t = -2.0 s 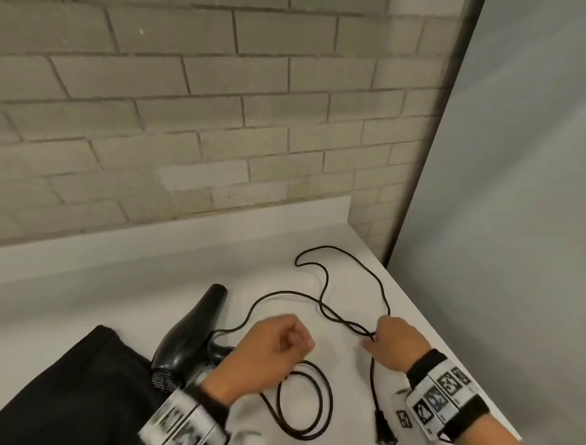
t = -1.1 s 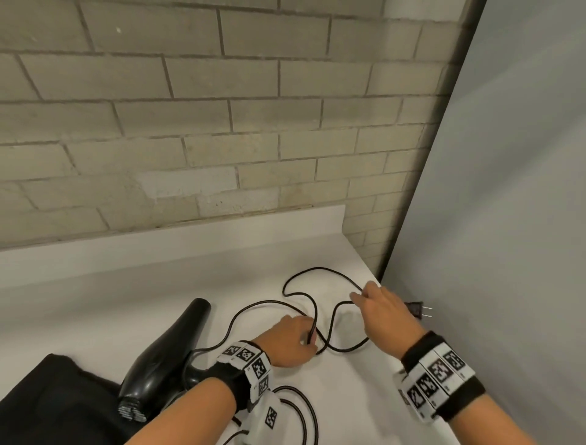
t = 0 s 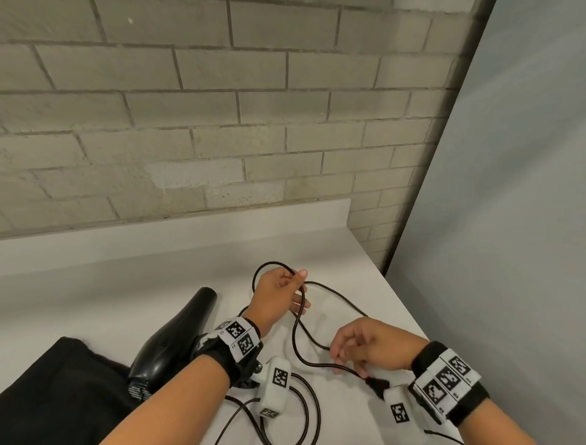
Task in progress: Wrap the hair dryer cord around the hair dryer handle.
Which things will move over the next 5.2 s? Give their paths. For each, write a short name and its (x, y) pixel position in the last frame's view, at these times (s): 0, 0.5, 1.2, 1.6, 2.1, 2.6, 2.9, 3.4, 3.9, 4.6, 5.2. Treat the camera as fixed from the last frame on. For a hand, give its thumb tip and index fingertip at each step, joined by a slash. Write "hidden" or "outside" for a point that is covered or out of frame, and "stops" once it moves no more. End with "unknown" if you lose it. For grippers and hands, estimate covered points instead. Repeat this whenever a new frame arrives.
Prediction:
black hair dryer: (171, 347) (171, 347) (171, 347) (171, 347) (171, 347) (171, 347) (200, 323) (195, 406) (219, 429) stops
black hair dryer power cord: (300, 330) (307, 321) (320, 370) (322, 394) (295, 370) (301, 335) (289, 336) (221, 283) (258, 277) (236, 320) (218, 371)
left hand: (305, 270)/(301, 283) (281, 249)/(284, 263) (343, 434)/(340, 413) (268, 389)/(238, 418) (282, 293)/(279, 312) (299, 392)/(295, 434) (163, 274)/(169, 319) (185, 178)/(173, 226) (156, 218)/(166, 253) (112, 265)/(133, 289) (109, 272)/(142, 283)
right hand: (342, 353)/(333, 358) (384, 312)/(375, 316) (360, 339)/(347, 340) (368, 384)/(360, 380) (263, 444)/(262, 398) (363, 177)/(346, 212) (336, 269)/(358, 299) (222, 297)/(228, 259) (293, 268)/(281, 272) (292, 356)/(286, 354) (286, 385)/(281, 379)

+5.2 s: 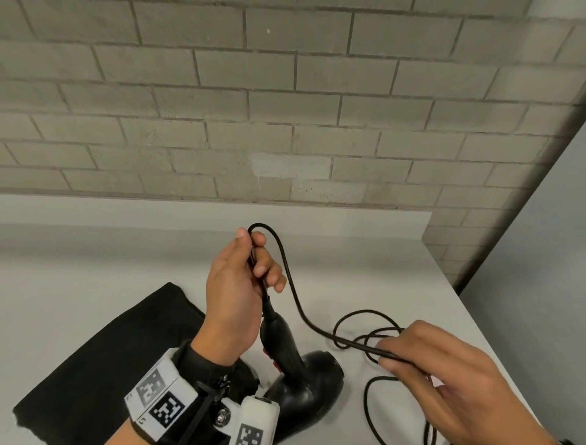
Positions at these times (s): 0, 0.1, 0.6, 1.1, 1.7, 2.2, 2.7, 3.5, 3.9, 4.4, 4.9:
black hair dryer: (299, 385) (299, 387) (303, 400) (302, 398) (299, 389) (297, 382) (297, 382) (299, 385) (301, 390) (304, 393) (311, 390)
black hair dryer power cord: (322, 330) (320, 345) (324, 265) (315, 272) (300, 266) (292, 259) (287, 256) (284, 274) (288, 279) (316, 272) (326, 285)
left hand: (243, 230)/(267, 245) (246, 231)/(273, 247) (290, 248)/(318, 276) (279, 246)/(303, 285) (252, 246)/(271, 264) (232, 242)/(251, 253) (237, 239)/(259, 266) (246, 245)/(274, 274) (270, 250)/(295, 283) (304, 262)/(316, 308) (316, 272)/(317, 311)
right hand: (385, 358)/(377, 352) (372, 367)/(360, 354) (338, 263)/(333, 271) (323, 248)/(314, 261) (318, 300)/(312, 311) (402, 331)/(403, 354) (405, 324)/(418, 360) (368, 360)/(362, 365) (360, 321)/(354, 322) (328, 264)/(321, 255) (342, 265)/(326, 260)

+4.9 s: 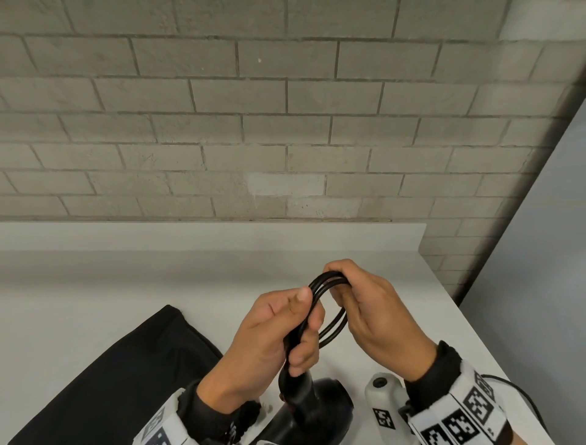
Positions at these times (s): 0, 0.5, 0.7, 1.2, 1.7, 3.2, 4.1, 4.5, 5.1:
black hair dryer: (311, 411) (316, 407) (316, 406) (322, 404) (305, 396) (324, 396) (316, 395) (321, 397) (321, 399)
black hair dryer power cord: (322, 303) (325, 302) (327, 315) (327, 307) (286, 282) (333, 299) (327, 298) (338, 306) (348, 336)
left hand: (312, 292)/(314, 330) (307, 293)/(313, 325) (307, 294)/(311, 322) (310, 297)/(315, 318) (252, 272)/(270, 284) (330, 292)/(333, 316) (316, 286)/(325, 312) (329, 298)/(333, 331) (343, 314)/(343, 341)
right hand: (337, 282)/(322, 277) (327, 283)/(315, 280) (333, 280)/(313, 266) (331, 281)/(319, 275) (390, 363)/(378, 358) (334, 296)/(323, 279) (351, 384)/(343, 356) (367, 297)/(345, 277) (362, 321)/(351, 325)

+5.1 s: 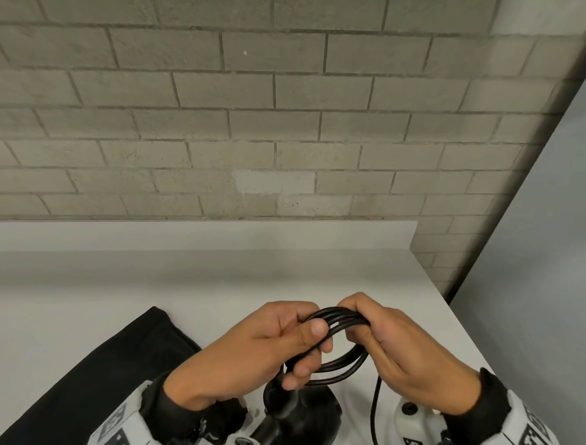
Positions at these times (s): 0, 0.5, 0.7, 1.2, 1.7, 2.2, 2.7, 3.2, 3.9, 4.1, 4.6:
black hair dryer: (300, 413) (297, 415) (297, 415) (296, 423) (295, 422) (297, 420) (301, 420) (298, 413) (295, 407) (281, 383) hidden
black hair dryer power cord: (331, 344) (329, 337) (330, 336) (344, 363) (340, 357) (329, 348) (321, 343) (311, 308) (304, 305) (286, 291) hidden
left hand: (325, 322)/(326, 349) (298, 318)/(311, 342) (299, 318)/(308, 341) (324, 332)/(318, 363) (314, 337)/(311, 356) (306, 328)/(316, 337) (317, 315)/(325, 319) (303, 290)/(310, 295) (288, 279)/(293, 289) (269, 265)/(275, 273) unknown
right hand: (346, 328)/(335, 331) (345, 315)/(335, 327) (342, 317)/(333, 321) (343, 286)/(337, 277) (340, 332)/(316, 318) (320, 391)/(345, 359) (302, 369)/(330, 346) (302, 324)/(302, 330) (326, 388)/(342, 390) (365, 428)/(389, 419) unknown

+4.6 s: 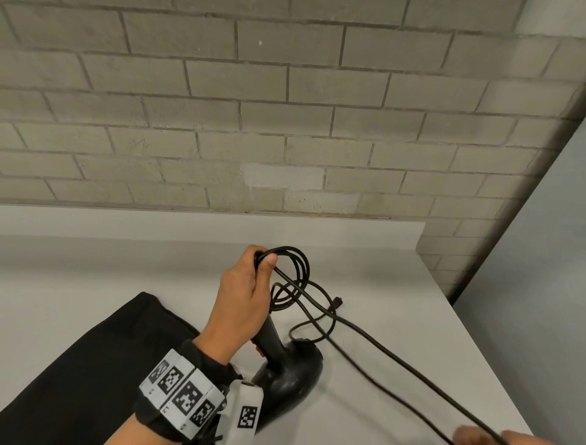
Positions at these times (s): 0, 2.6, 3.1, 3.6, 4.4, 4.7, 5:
black hair dryer: hidden (270, 395) (285, 379) (287, 381) (289, 388) (289, 396) (287, 394)
black hair dryer power cord: hidden (306, 301) (291, 297) (289, 296) (301, 311) (310, 314) (315, 317)

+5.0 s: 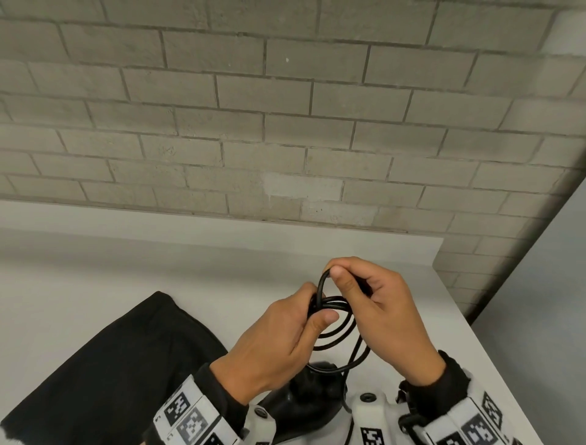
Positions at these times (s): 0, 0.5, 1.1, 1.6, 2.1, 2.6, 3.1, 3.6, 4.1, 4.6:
black hair dryer: (305, 400) (311, 399) (311, 393) (308, 391) (307, 399) (311, 391) (305, 388) hidden hidden hidden
black hair dryer power cord: (334, 326) (335, 324) (337, 328) (330, 316) (330, 307) (329, 305) (316, 303) hidden hidden hidden
left hand: (339, 311)/(326, 314) (322, 303)/(321, 317) (329, 304)/(339, 302) (319, 295)/(323, 294) (323, 298)/(330, 303) (320, 287)/(327, 283) (301, 275)/(304, 272) unknown
right hand: (334, 269)/(320, 275) (321, 318)/(322, 285) (323, 308)/(319, 322) (367, 306)/(356, 320) (318, 318)/(306, 309) (317, 323)/(311, 339) (333, 378)/(333, 403) unknown

